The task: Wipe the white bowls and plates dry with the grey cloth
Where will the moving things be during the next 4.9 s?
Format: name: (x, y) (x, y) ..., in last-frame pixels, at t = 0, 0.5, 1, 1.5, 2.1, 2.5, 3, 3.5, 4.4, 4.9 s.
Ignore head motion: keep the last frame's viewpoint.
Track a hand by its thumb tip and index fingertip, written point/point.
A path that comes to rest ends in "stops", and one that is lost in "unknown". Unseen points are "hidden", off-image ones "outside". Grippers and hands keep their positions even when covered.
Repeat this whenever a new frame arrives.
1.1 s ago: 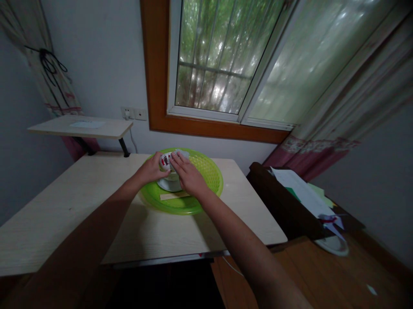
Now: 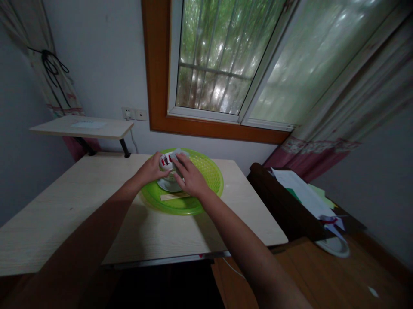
grey cloth: (179, 156) (178, 158) (182, 166) (181, 158) (177, 168) (181, 157) (174, 166) (182, 166) (184, 164) (186, 165)
left hand: (170, 171)/(165, 160) (170, 172)/(166, 161) (169, 172)/(164, 160) (169, 173)/(165, 162) (170, 169)/(161, 158) (169, 168)/(160, 157) (167, 165)/(156, 156) (169, 171)/(161, 159) (169, 171)/(161, 159) (168, 171)/(163, 154)
right hand: (175, 176)/(172, 159) (178, 172)/(175, 156) (184, 166)/(184, 153) (176, 179)/(165, 167) (183, 168)/(181, 153) (181, 175)/(171, 160) (182, 176)/(176, 155) (184, 176)/(185, 153) (178, 173)/(185, 152) (178, 172)/(187, 155)

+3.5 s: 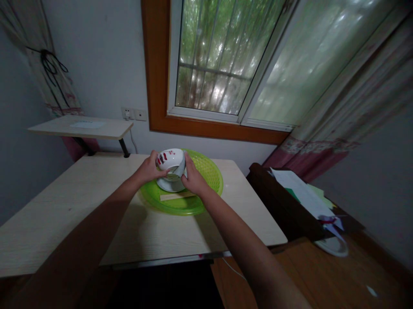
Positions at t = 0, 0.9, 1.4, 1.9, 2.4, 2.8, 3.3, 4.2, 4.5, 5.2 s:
grey cloth: (182, 167) (183, 164) (186, 165) (185, 164) (175, 163) (184, 164) (186, 167) (186, 165) (185, 167) (173, 166)
left hand: (169, 171)/(161, 159) (168, 171)/(161, 159) (168, 171)/(162, 154) (169, 170)/(165, 155) (169, 172)/(166, 156) (168, 170)/(163, 154) (168, 165)/(167, 152) (158, 158)/(160, 155) stops
right hand: (183, 176)/(185, 153) (178, 173)/(185, 152) (178, 172)/(187, 155) (182, 170)/(186, 152) (179, 176)/(172, 158) (177, 172)/(185, 152) (181, 167)/(185, 156) (184, 166)/(187, 158) (188, 170)/(186, 164) (176, 176)/(169, 166)

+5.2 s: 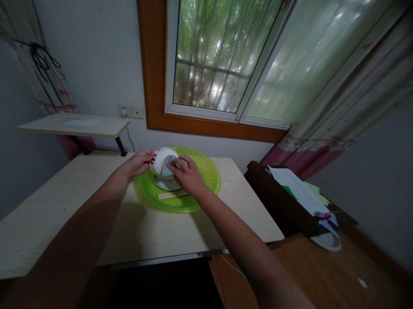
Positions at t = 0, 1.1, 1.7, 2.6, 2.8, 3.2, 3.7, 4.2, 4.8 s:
grey cloth: (170, 165) (167, 173) (168, 171) (162, 172) (167, 168) (162, 171) (160, 175) stops

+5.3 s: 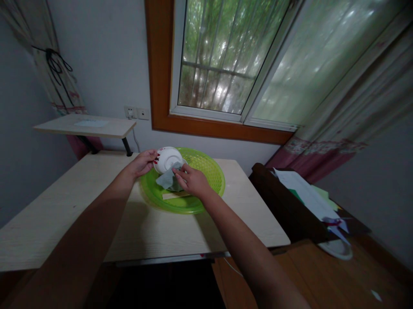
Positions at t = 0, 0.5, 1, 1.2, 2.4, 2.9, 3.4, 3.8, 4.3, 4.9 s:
white bowl with red pattern: (168, 160) (168, 158) (173, 159) (176, 158) (186, 156) (183, 156) (180, 156) stops
grey cloth: (168, 177) (170, 167) (179, 169) (190, 167) (200, 163) (198, 160) (185, 150) (176, 154) (180, 149) (177, 157)
left hand: (160, 157)/(162, 154) (160, 157)/(162, 153) (166, 157)/(166, 154) (170, 161)/(169, 157) (175, 149)/(180, 153) unknown
right hand: (177, 176)/(173, 169) (176, 175)/(177, 159) (183, 170)/(183, 164) (194, 163)/(195, 160) (197, 160)/(195, 153) (203, 152)/(195, 154) (187, 155)/(188, 149) (174, 166)/(173, 164) (173, 165)/(172, 156) (172, 170)/(168, 165)

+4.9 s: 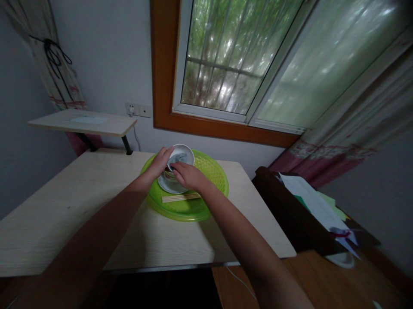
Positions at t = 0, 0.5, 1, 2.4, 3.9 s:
grey cloth: (179, 159) (183, 154) (175, 158) (182, 151) (184, 155)
right hand: (173, 172)/(169, 166) (172, 171)/(175, 161) (178, 168)/(176, 159) (172, 174)/(179, 161) (175, 174)/(180, 164)

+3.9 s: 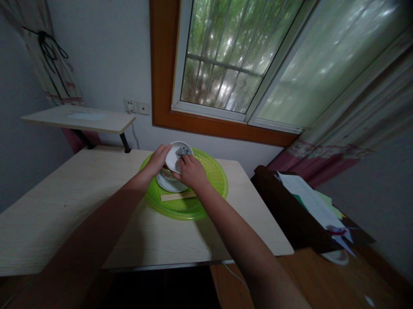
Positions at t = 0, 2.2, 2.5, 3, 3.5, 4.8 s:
grey cloth: (183, 153) (181, 154) (183, 154) (175, 160) (177, 153) (182, 159)
right hand: (174, 172)/(179, 162) (172, 177)/(173, 157) (174, 174)/(178, 158) (171, 177)/(171, 167) (167, 177)/(169, 154) (171, 170)/(180, 165)

